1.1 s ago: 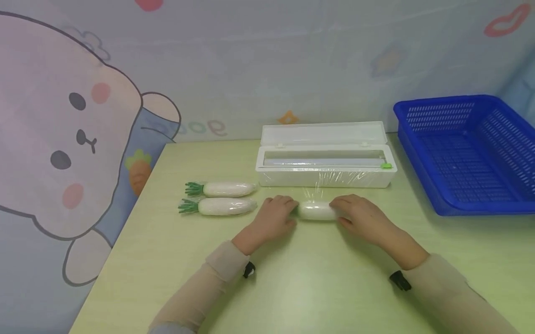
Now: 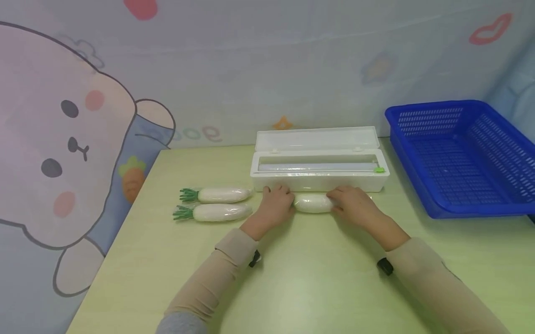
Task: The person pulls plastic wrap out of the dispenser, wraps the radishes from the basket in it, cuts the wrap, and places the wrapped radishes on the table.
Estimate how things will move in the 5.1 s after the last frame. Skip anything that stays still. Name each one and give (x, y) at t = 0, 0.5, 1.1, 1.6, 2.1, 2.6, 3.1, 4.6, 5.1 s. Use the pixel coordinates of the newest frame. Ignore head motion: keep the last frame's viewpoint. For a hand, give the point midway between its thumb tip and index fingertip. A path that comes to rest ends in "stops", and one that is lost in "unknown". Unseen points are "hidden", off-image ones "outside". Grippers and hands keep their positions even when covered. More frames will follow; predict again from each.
clear plastic wrap sheet: (318, 192) (319, 192) (338, 195) (352, 197) (353, 196) (344, 195) (326, 191) (319, 191) (318, 191)
left hand: (289, 204) (290, 202) (356, 161) (376, 168) (373, 171) (361, 170) (317, 171) (268, 174) (268, 174)
right hand: (325, 200) (330, 194) (370, 161) (368, 168) (371, 169) (371, 170) (371, 170) (358, 174) (361, 183)

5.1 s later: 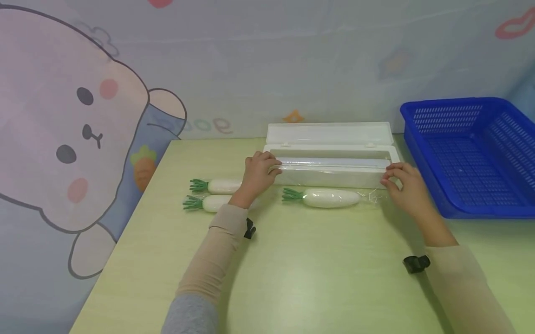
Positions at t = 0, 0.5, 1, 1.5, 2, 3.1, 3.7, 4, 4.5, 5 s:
white radish with green leaves: (326, 198) (326, 198) (326, 198) (325, 199) (325, 199) (325, 198) (312, 200) (296, 241) (301, 257) (261, 210)
clear plastic wrap sheet: (330, 186) (331, 188) (331, 197) (330, 199) (328, 198) (327, 197) (314, 201) (296, 241) (301, 257) (265, 209)
left hand: (280, 168) (278, 174) (275, 191) (274, 198) (276, 197) (276, 194) (270, 174) (284, 183) (286, 203) (224, 200)
right hand: (374, 180) (374, 184) (376, 199) (368, 210) (363, 209) (359, 206) (348, 227) (309, 279) (307, 289) (294, 219)

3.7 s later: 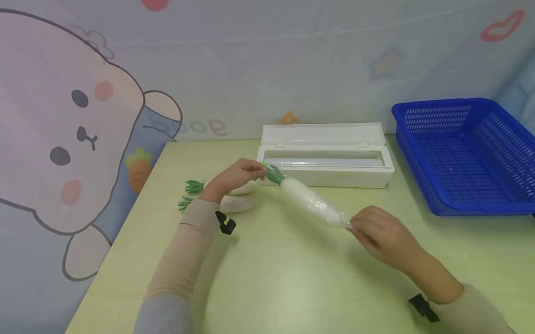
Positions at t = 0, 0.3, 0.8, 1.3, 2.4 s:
white radish with green leaves: (307, 199) (291, 238) (297, 253) (258, 209) (220, 220)
clear plastic wrap sheet: (309, 200) (291, 240) (297, 255) (261, 209) (221, 220)
left hand: (265, 175) (280, 183) (281, 203) (220, 201) (182, 215)
right hand: (342, 225) (304, 276) (302, 286) (290, 218) (252, 220)

